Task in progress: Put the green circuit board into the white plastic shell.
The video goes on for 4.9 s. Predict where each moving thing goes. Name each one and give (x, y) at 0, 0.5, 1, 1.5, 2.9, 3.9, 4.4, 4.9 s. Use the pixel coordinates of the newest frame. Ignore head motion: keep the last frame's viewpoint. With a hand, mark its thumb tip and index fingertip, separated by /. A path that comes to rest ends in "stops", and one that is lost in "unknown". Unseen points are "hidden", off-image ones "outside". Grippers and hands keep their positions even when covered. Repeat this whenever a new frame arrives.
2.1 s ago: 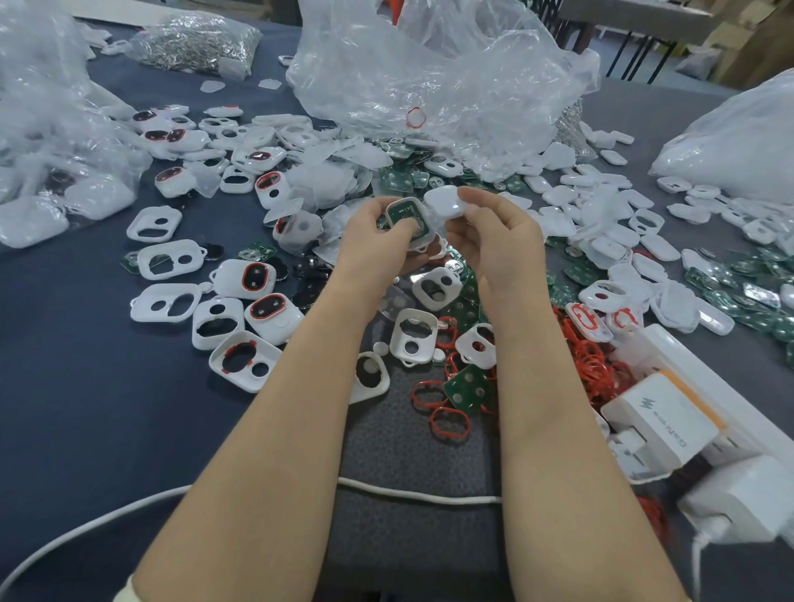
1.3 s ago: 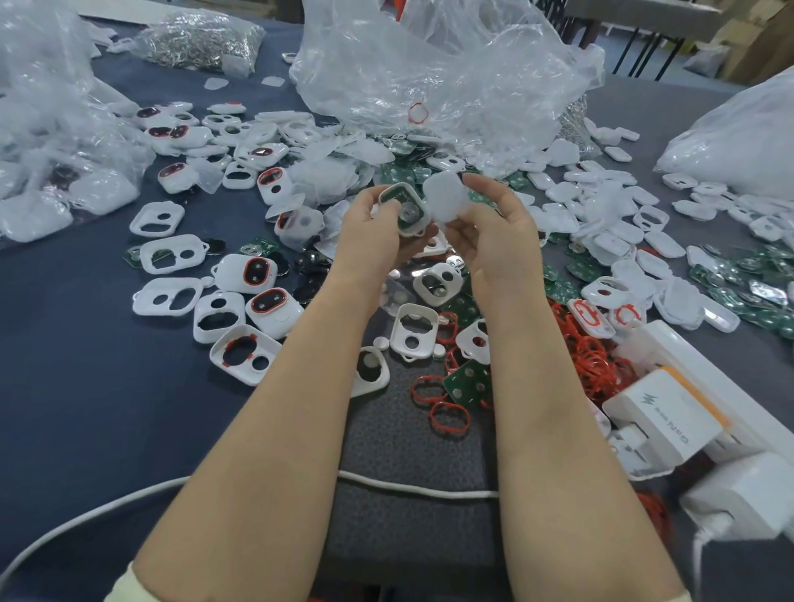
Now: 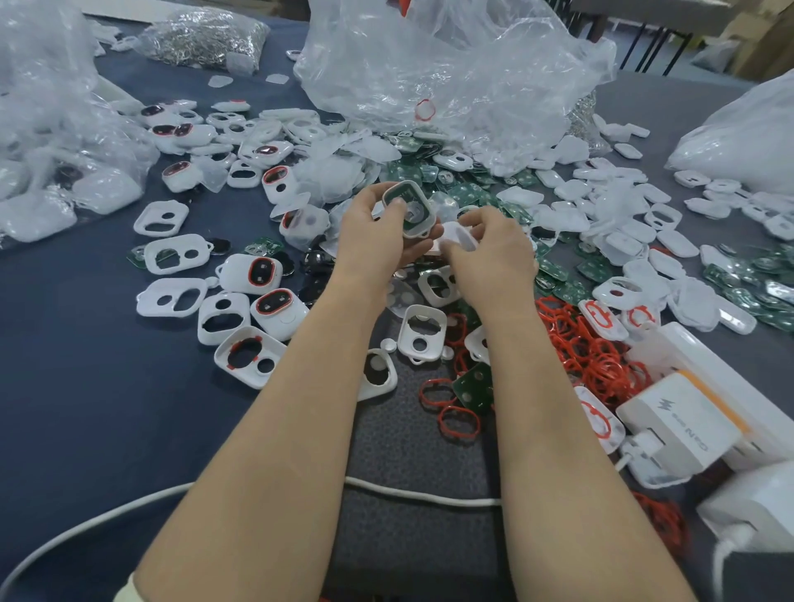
white shell with green circuit board: (409, 209) (410, 207) (409, 207) (414, 207) (427, 205) (422, 205) (446, 203) (436, 206)
white plastic back cover: (455, 237) (448, 193) (421, 207) (422, 208) (429, 200) (419, 204) hidden hidden
left hand: (398, 207)/(407, 190) (395, 194)/(408, 191) (372, 178)/(416, 194) (393, 198)/(419, 199) (428, 214)/(435, 181) (418, 221)/(411, 157) (434, 193)/(437, 195) (429, 196)/(427, 196)
right hand: (439, 234)/(456, 220) (436, 197)/(454, 187) (407, 210)/(421, 191) (406, 206)/(418, 197) (442, 214)/(433, 214) (425, 198)/(436, 188) (458, 204)/(436, 192) (445, 200)/(436, 182)

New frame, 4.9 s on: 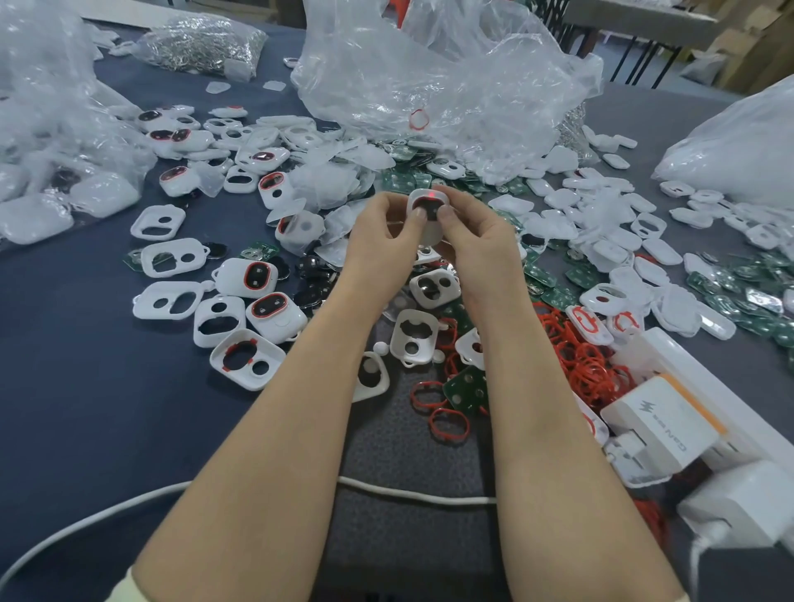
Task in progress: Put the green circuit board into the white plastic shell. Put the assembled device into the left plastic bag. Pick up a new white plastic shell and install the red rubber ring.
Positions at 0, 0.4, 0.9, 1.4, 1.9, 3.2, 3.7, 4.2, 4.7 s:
white shell with green circuit board: (427, 213) (421, 215) (422, 214) (427, 218) (427, 218) (28, 90) outside outside hidden
white plastic shell with two holes: (172, 257) (172, 257) (172, 257) (172, 257) (172, 257) (172, 257) (172, 257) (291, 233) (412, 210)
left hand: (421, 204)/(419, 204) (415, 197)/(417, 206) (416, 200)/(422, 207) (420, 208)/(433, 206) (413, 205)/(430, 205) outside/(12, 118) (42, 141)/(53, 132) (144, 163)/(144, 148) (386, 176)/(403, 217)
right hand: (436, 208)/(428, 190) (431, 215)/(419, 200) (431, 216)/(419, 204) (431, 215)/(429, 210) (437, 211)/(428, 206) (14, 107)/(42, 113) (206, 160)/(184, 148) (205, 238)/(205, 254) (429, 216)/(405, 179)

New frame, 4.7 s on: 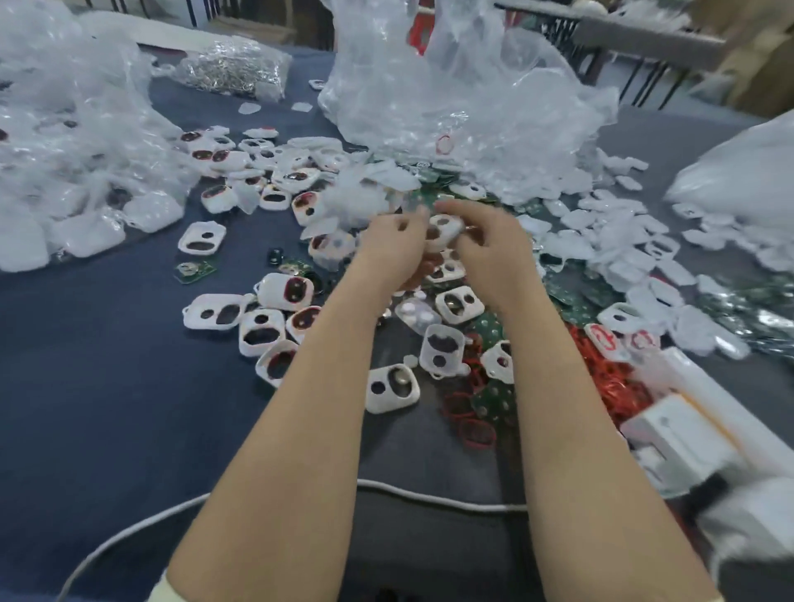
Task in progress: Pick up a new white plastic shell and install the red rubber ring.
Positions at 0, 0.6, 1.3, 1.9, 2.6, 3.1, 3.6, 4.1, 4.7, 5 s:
white plastic shell with two holes: (443, 231) (429, 223) (425, 222) (413, 212) (449, 228) (449, 234) (447, 240) (452, 234) (451, 225) (455, 232)
red rubber ring: hidden (446, 278) (437, 277) (443, 260) (452, 237) (449, 243) (447, 247) (451, 243) (445, 238) (458, 224)
left hand: (419, 199)/(435, 238) (420, 220)/(425, 228) (417, 224)/(417, 218) (408, 221)/(404, 211) (438, 228)/(447, 224) (434, 235)/(445, 231) (440, 241)/(446, 238) (441, 240)/(444, 234) (441, 245)/(445, 229) (441, 231)/(439, 211)
right hand: (459, 237)/(437, 202) (453, 272)/(453, 272) (439, 276)/(445, 273) (434, 256)/(434, 260) (464, 231)/(466, 236) (461, 233)/(464, 240) (456, 239)/(461, 246) (459, 233)/(448, 251) (458, 218)/(453, 227) (468, 227)/(465, 221)

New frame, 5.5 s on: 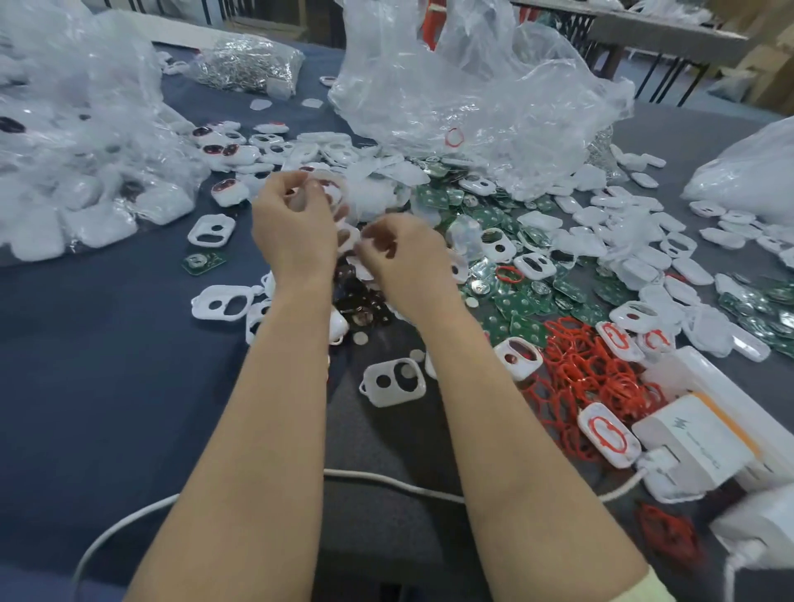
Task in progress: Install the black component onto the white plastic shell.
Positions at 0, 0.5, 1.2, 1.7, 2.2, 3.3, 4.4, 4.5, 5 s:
white plastic shell with two holes: (318, 196) (385, 211) (435, 221) (460, 228) (459, 236) (460, 244) (463, 236) (476, 236) (471, 236)
red rubber ring: (330, 195) (390, 206) (446, 214) hidden hidden hidden hidden (477, 225) (472, 224)
black oval component: hidden (429, 217) (463, 220) (461, 222) (460, 231) (457, 237) (475, 226) stops
left hand: (309, 181)/(314, 176) (370, 194)/(373, 194) (426, 224)/(435, 211) (460, 226)/(461, 228) (456, 226)/(456, 233) (456, 239)/(457, 236) (469, 238)/(472, 220) (465, 235)/(473, 215) (448, 228)/(459, 216)
right hand: (352, 239)/(362, 235) (438, 209)/(433, 212) (468, 223)/(475, 221) (474, 220)/(485, 224) (468, 238)/(475, 233) (467, 227)/(472, 232) (469, 226)/(464, 223) (480, 233)/(474, 223) (479, 234)/(481, 220)

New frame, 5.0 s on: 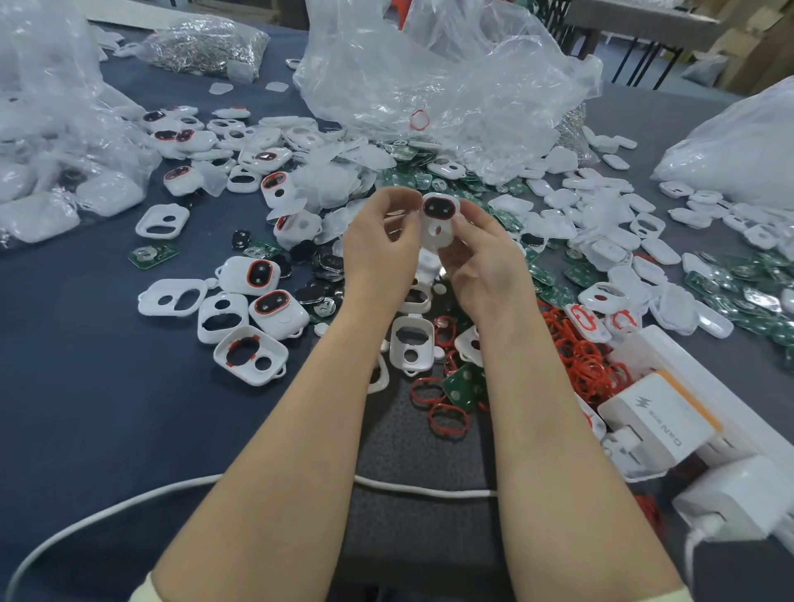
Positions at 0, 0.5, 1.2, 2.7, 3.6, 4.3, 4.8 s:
white plastic shell with two holes: (438, 220) (413, 214) (397, 225) (398, 215) (408, 214) (415, 222) (345, 197)
black oval component: (438, 207) (413, 205) (396, 216) (392, 207) (405, 207) (410, 215) (338, 190)
small white round button: hidden hidden hidden (427, 208) (419, 226) hidden hidden
left hand: (411, 212)/(422, 199) (413, 206)/(409, 203) (391, 219)/(392, 215) (388, 209)/(382, 207) (402, 210)/(394, 205) (414, 228)/(405, 214) (343, 197)/(322, 190)
right hand: (446, 218)/(447, 203) (425, 213)/(429, 199) (439, 282)/(435, 281) (429, 210)/(433, 206) (421, 219)/(437, 204) (419, 222)/(434, 220) (368, 281)/(385, 266)

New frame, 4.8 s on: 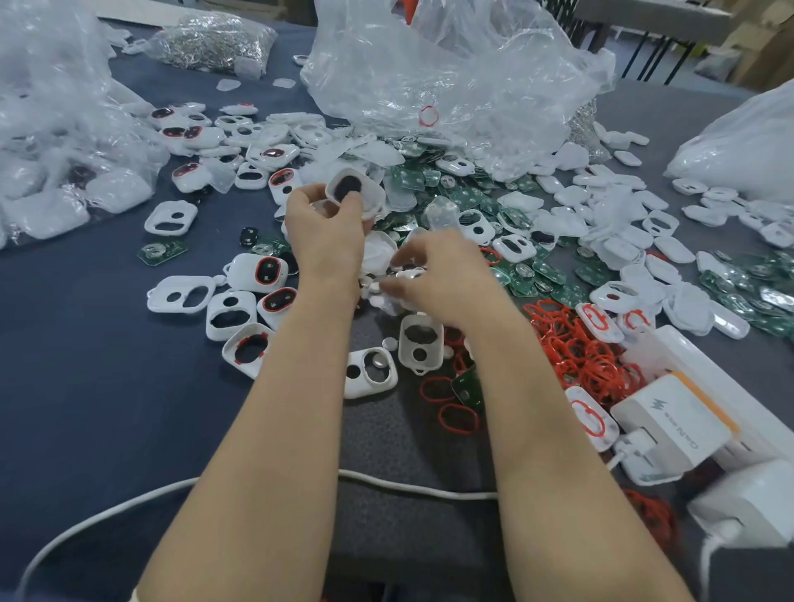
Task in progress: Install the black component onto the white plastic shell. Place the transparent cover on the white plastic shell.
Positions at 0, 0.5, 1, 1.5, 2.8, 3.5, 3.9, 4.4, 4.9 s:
white plastic shell with two holes: (354, 194) (385, 204) (406, 216) (416, 224) (432, 238) (435, 232) (432, 232) (398, 218) (393, 218)
black oval component: (347, 187) (379, 197) (399, 209) (410, 217) (431, 231) (430, 226) (431, 225) (397, 210) (388, 208)
transparent plastic cover: hidden (436, 242) (458, 212) (462, 221) (433, 237) (435, 231) (432, 231) (398, 216) (393, 218)
left hand: (352, 194)/(331, 187) (382, 204)/(368, 197) (403, 216)/(392, 203) (384, 195)/(403, 209) (415, 223)/(428, 217) (426, 244)/(432, 219) (425, 233)/(427, 213) (396, 221)/(392, 201) (390, 210)/(385, 205)
right hand: (377, 279)/(393, 264) (442, 233)/(451, 228) (471, 209)/(477, 201) (477, 224)/(486, 209) (430, 224)/(442, 210) (440, 216)/(456, 212) (445, 216)/(445, 218) (490, 223)/(479, 214) (426, 252)/(436, 248)

